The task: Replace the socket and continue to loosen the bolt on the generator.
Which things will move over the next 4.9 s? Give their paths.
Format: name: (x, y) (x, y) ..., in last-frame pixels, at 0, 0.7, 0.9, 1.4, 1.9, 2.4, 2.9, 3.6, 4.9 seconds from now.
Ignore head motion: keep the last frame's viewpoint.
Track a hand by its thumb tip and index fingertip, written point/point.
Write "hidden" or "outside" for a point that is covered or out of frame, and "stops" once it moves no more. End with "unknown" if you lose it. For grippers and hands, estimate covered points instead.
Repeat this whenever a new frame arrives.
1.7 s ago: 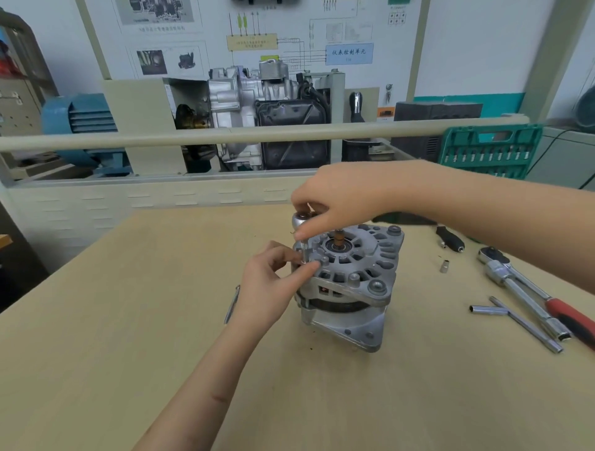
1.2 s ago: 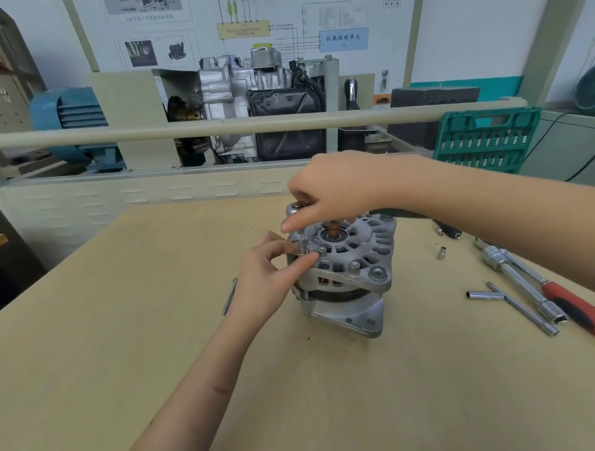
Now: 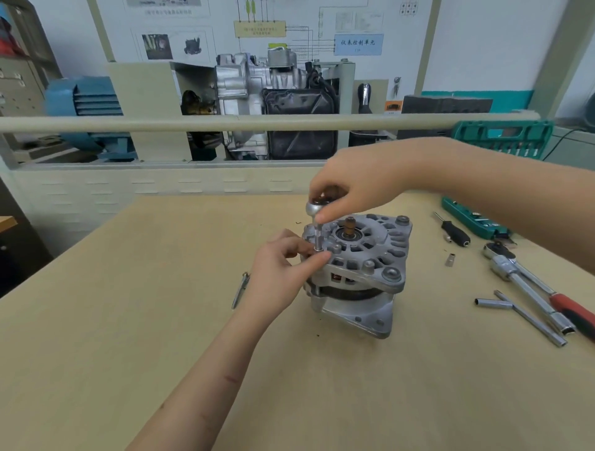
green-handled ratchet wrench with socket: (316, 207) (382, 225) (317, 204) (385, 208) (379, 219) (374, 212) (374, 216) (308, 203) (381, 210)
left hand: (328, 253)/(322, 256) (327, 245)/(319, 250) (326, 246)/(322, 247) (322, 245)/(315, 245) (323, 242)/(308, 246) (324, 244)/(309, 249) (320, 241)/(306, 245) (322, 244)/(316, 246) (319, 242)/(307, 251)
right hand: (306, 222)/(324, 213) (296, 209)/(342, 209) (310, 213)/(305, 213) (295, 215)/(330, 207) (291, 209)/(335, 206) (290, 209)/(329, 206) (291, 208)/(334, 201) (301, 214)/(319, 215) (294, 206)/(327, 207)

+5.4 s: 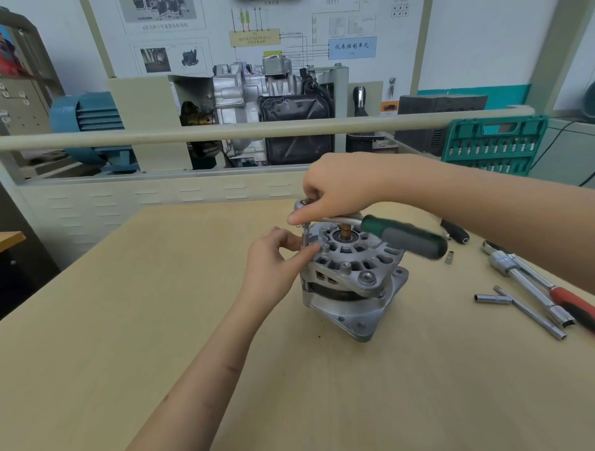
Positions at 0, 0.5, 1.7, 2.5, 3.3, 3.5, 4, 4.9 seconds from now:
green-handled ratchet wrench with socket: (365, 224) (374, 204) (370, 217) (371, 206) (303, 201) stops
right hand: (283, 216)/(327, 205) (293, 212)/(318, 207) (286, 215)/(321, 205) (287, 210)/(314, 208) (295, 209)/(302, 207) (281, 207)/(307, 204) (281, 210)/(304, 205) (287, 210)/(303, 206)

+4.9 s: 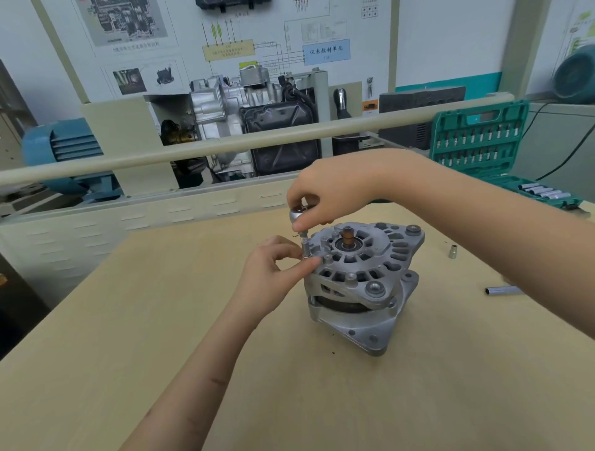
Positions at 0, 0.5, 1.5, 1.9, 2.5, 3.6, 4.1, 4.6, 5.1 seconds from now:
left hand: (319, 257)/(310, 264) (322, 259)/(315, 266) (319, 265)/(323, 261) (323, 266)/(320, 269) (314, 255)/(314, 257) (314, 252)/(313, 258) (318, 252)/(316, 262) stops
right hand: (286, 225)/(301, 218) (284, 222)/(320, 216) (265, 195)/(291, 226) (286, 229)/(323, 214) (299, 220)/(290, 211) (296, 218)/(294, 221) (291, 217)/(301, 215) (291, 220)/(303, 215) (292, 225)/(315, 213)

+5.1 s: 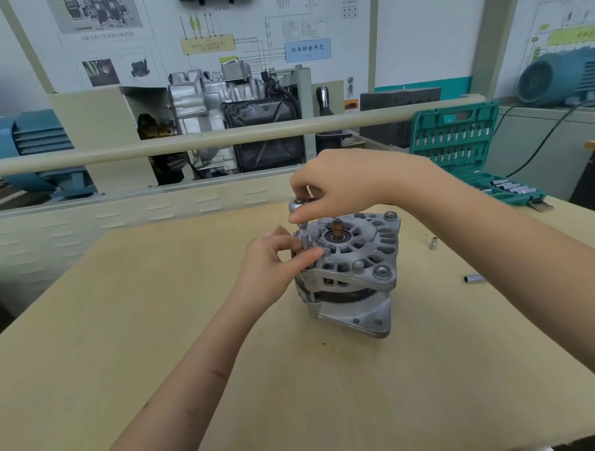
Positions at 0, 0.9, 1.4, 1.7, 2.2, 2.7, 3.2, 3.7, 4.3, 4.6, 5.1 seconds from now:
green-handled ratchet wrench with socket: (297, 206) (292, 204) (296, 204) (301, 204) (291, 204) (290, 204) (290, 203) (286, 202) (286, 200) (288, 204) (285, 204)
left hand: (320, 247)/(310, 255) (308, 248)/(310, 252) (310, 248)/(315, 247) (316, 249)/(308, 255) (310, 248)/(308, 250) (312, 247)/(297, 258) (312, 243)/(295, 251) (309, 242)/(290, 252) (305, 240)/(290, 252) (308, 245)/(304, 252) (305, 246)/(301, 248)
right hand: (284, 216)/(306, 204) (289, 217)/(278, 207) (287, 216)/(281, 208) (304, 210)/(281, 199) (289, 210)/(281, 207) (278, 217)/(311, 213) (274, 214)/(302, 210) (270, 213)/(299, 209) (270, 212)/(308, 209) (281, 213)/(293, 211) (280, 213)/(293, 213)

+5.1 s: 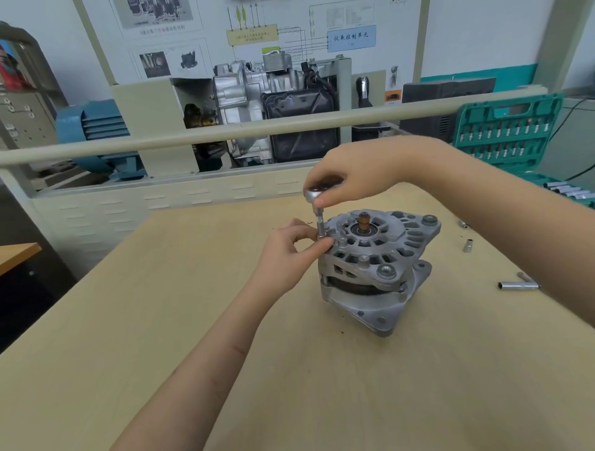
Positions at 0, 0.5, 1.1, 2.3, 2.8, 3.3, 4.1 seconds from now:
green-handled ratchet wrench with socket: (313, 195) (316, 194) (320, 194) (315, 190) (319, 189) (331, 194) (320, 198)
left hand: (330, 237)/(326, 238) (330, 238)/(332, 238) (334, 239)/(328, 245) (319, 237)/(328, 223) (332, 237)/(338, 228) (347, 240)/(339, 239) (334, 239)/(337, 232)
right hand: (307, 203)/(320, 204) (310, 204)/(320, 201) (309, 205)/(331, 200) (309, 198)/(301, 197) (300, 202)/(317, 200) (316, 208)/(342, 202) (316, 208)/(314, 203)

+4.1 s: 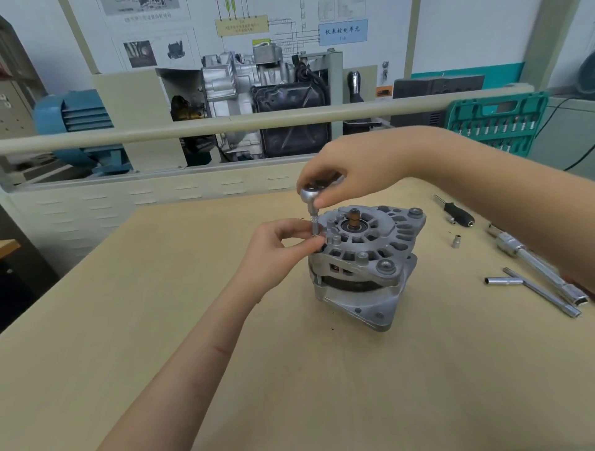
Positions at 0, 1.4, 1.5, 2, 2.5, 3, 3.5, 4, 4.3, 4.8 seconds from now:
green-handled ratchet wrench with socket: (310, 194) (312, 190) (313, 191) (307, 191) (309, 189) (310, 190) (320, 186) (317, 196) (391, 194) (382, 202)
right hand: (305, 204)/(303, 199) (303, 203)/(308, 197) (305, 201)/(315, 200) (300, 198)/(310, 195) (301, 200)/(306, 193) (305, 201)/(305, 196) (313, 197)/(320, 196) (308, 206)/(321, 194) (312, 209)/(336, 196) (298, 202)/(330, 191)

